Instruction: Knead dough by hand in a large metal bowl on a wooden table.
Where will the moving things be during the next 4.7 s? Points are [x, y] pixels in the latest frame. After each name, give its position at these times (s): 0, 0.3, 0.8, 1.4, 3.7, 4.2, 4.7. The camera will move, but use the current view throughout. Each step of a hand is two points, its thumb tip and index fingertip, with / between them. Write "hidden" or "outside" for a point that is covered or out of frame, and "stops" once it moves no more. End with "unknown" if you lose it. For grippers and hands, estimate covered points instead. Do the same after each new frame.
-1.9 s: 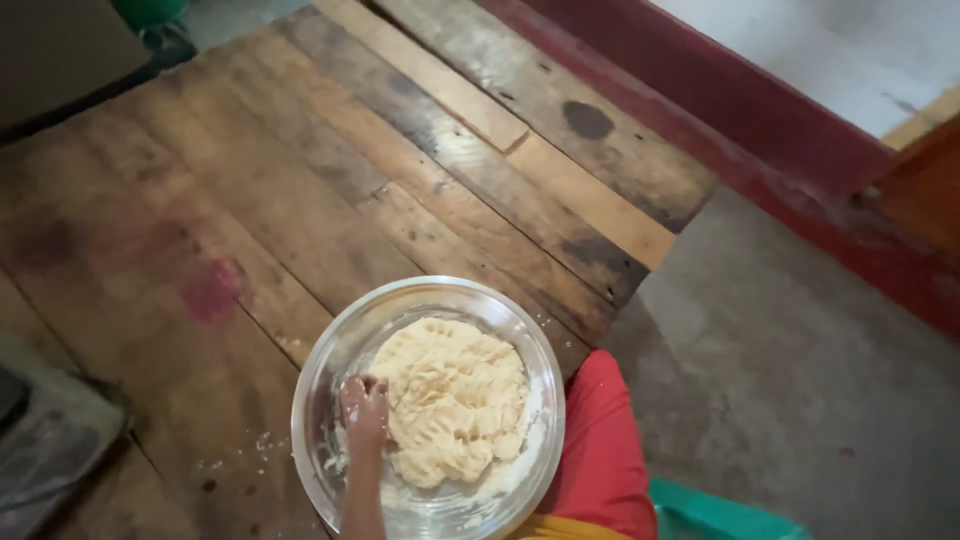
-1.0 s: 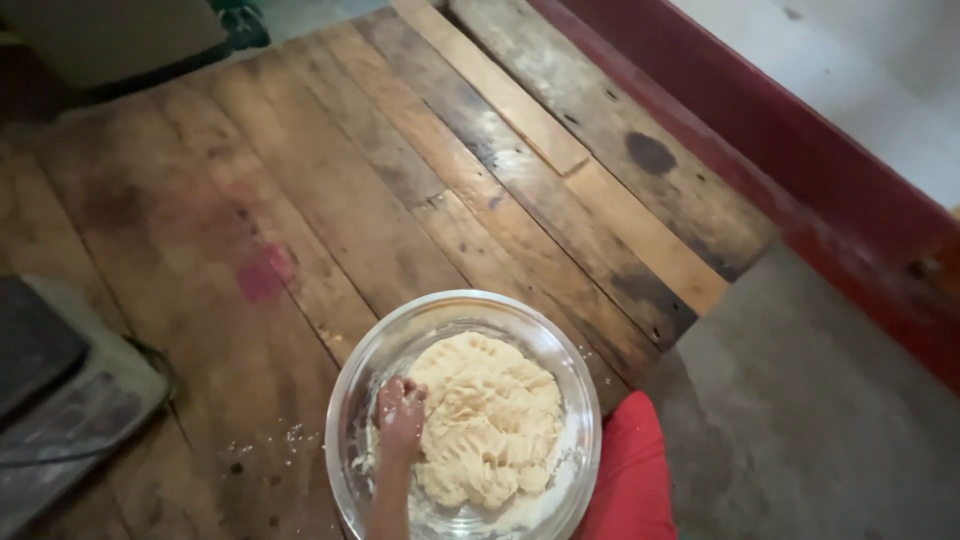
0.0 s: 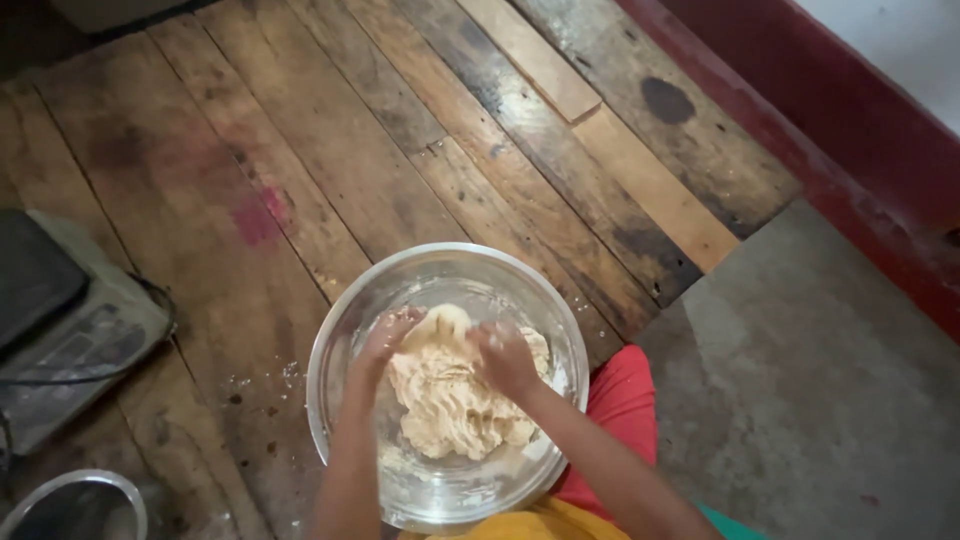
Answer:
pale dough lump: [462, 384] [466, 419] [446, 405] [475, 414] [443, 378] stops
left hand: [421, 322]/[422, 312] [466, 364]/[452, 333] [459, 389]/[451, 367] [472, 357]/[468, 358] unknown
right hand: [476, 365]/[474, 332] [486, 453]/[477, 440] [466, 384]/[470, 360] [476, 356]/[479, 357] [461, 343]/[470, 336] stops

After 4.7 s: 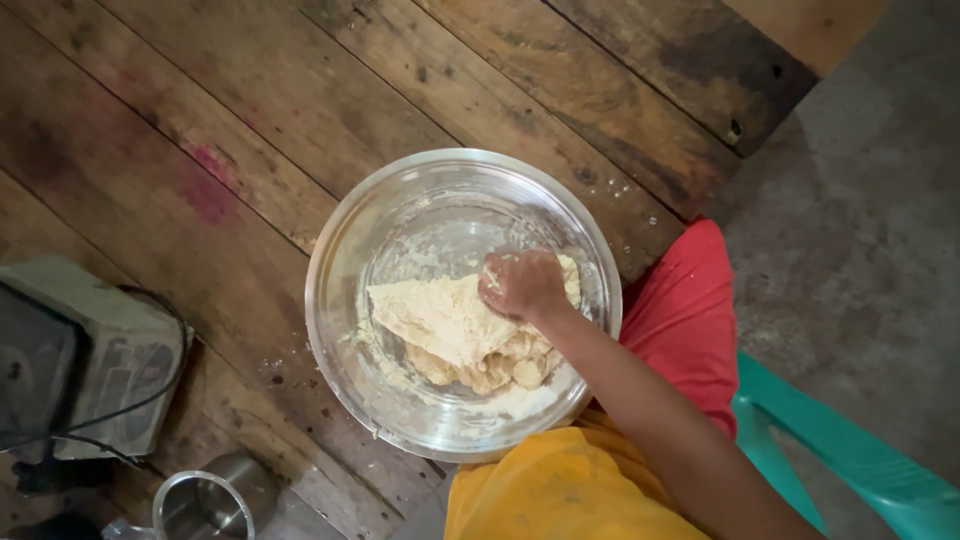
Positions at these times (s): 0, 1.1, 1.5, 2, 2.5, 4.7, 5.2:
pale dough lump: [470, 322] [483, 351] [474, 358] [474, 373] [493, 364] stops
right hand: [482, 282]/[493, 263] [484, 355]/[479, 303] [487, 368]/[471, 355] [516, 401]/[470, 378] [498, 377]/[500, 333] unknown

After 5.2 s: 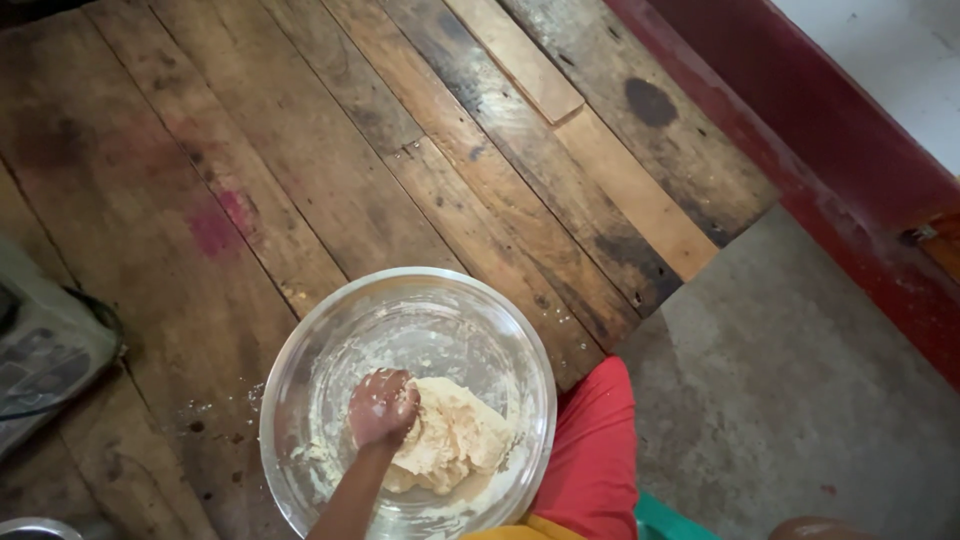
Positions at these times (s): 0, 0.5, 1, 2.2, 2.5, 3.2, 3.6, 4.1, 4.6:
pale dough lump: [441, 434] [437, 437] [440, 431] [429, 415] [433, 406] [437, 394] [453, 407] [446, 400] [444, 417]
left hand: [412, 388]/[406, 377] [408, 388]/[403, 377] [410, 389]/[402, 380] [416, 375]/[406, 370] [412, 376]/[416, 354] [391, 362]/[372, 344] [447, 464]/[442, 380] [446, 378]/[438, 368] [429, 347]/[421, 346]

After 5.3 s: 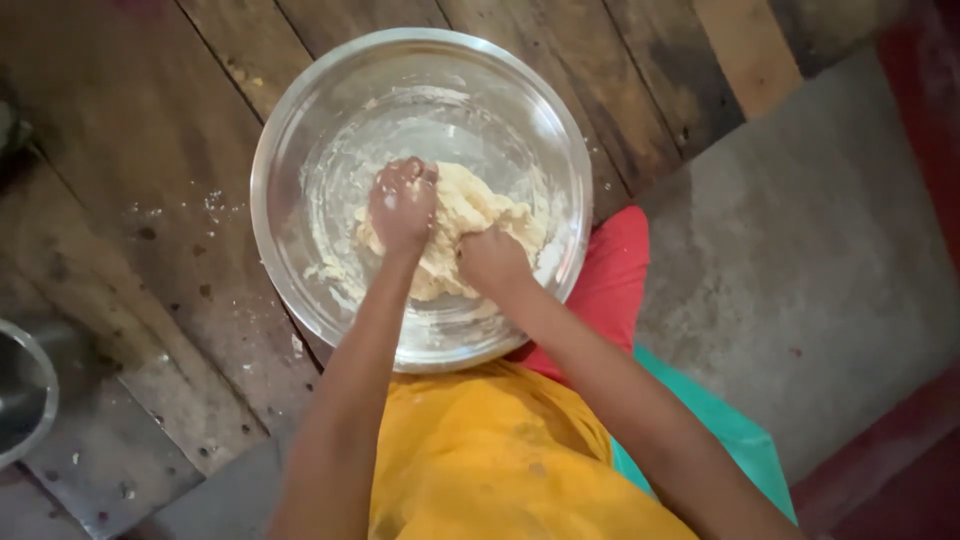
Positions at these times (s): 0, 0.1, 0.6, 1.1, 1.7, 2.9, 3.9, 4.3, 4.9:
left hand: [431, 174]/[423, 178] [428, 175]/[419, 171] [430, 173]/[416, 158] [443, 218]/[425, 192] [440, 220]/[427, 225] [455, 190]/[434, 196] [421, 123]/[421, 145] [430, 239]/[424, 246] [429, 204]/[423, 216]
right hand: [463, 255]/[469, 260] [463, 252]/[466, 256] [462, 241]/[465, 241] [453, 238]/[460, 233] [459, 255]/[463, 251] [459, 196]/[466, 199] [446, 213]/[443, 211] [447, 223]/[449, 223] [449, 200]/[453, 186]

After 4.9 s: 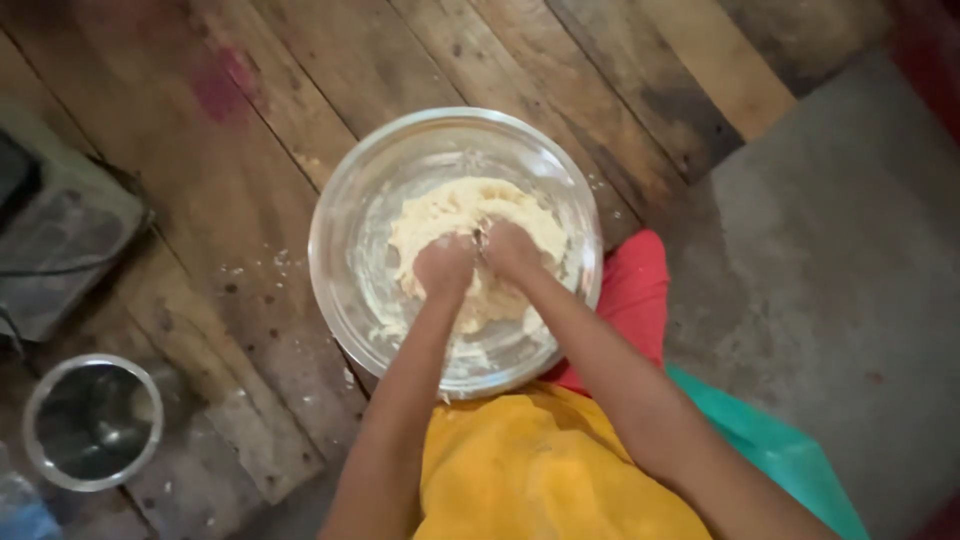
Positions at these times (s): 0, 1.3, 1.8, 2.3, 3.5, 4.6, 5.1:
pale dough lump: [477, 249] [487, 257] [473, 250] [483, 245] [472, 277] [469, 272] [473, 263]
left hand: [463, 240]/[460, 252] [470, 265]/[468, 259] [496, 234]/[501, 253] [522, 239]/[517, 239] [468, 217]/[462, 228] [440, 214]/[436, 236] [442, 248]/[437, 258]
right hand: [481, 236]/[484, 224] [477, 275]/[480, 280] [540, 249]/[539, 254] [528, 249]/[528, 258] [463, 231]/[467, 224] [470, 227]/[454, 221] [449, 272]/[459, 268]

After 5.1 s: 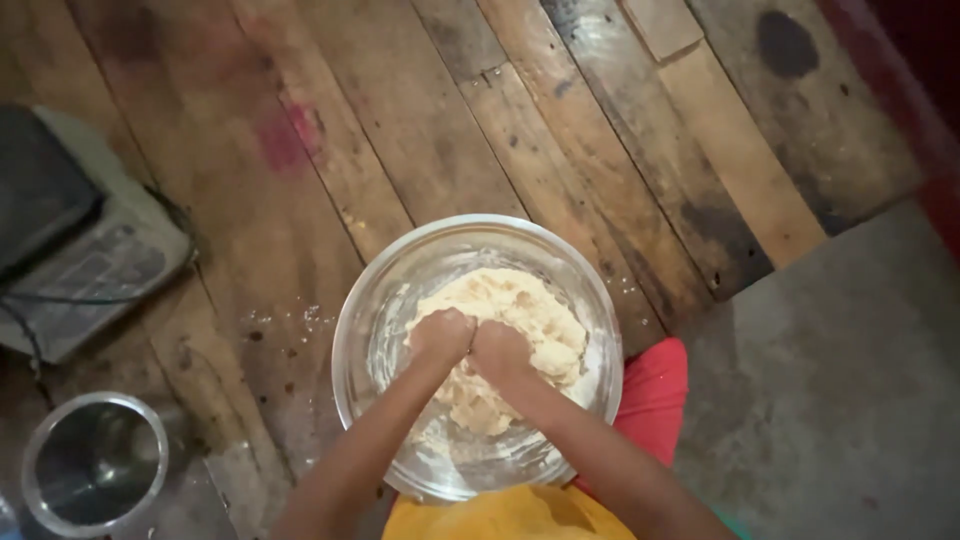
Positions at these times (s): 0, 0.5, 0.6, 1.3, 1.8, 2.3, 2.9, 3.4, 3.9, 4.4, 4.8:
left hand: [470, 325]/[462, 332] [454, 314]/[454, 323] [446, 306]/[449, 315] [459, 359]/[452, 364] [468, 344]/[458, 354] [445, 308]/[448, 311] [480, 377]/[469, 380] [462, 366]/[472, 367] [470, 315]/[451, 331] [477, 309]/[471, 310] [471, 306]/[478, 313]
right hand: [473, 351]/[483, 347] [486, 337]/[488, 341] [494, 342]/[487, 349] [489, 378]/[496, 383] [487, 365]/[489, 369] [502, 395]/[499, 391] [496, 390]/[498, 391] [522, 378]/[513, 375] [541, 342]/[543, 347] [527, 336]/[529, 335] [545, 332]/[536, 312]

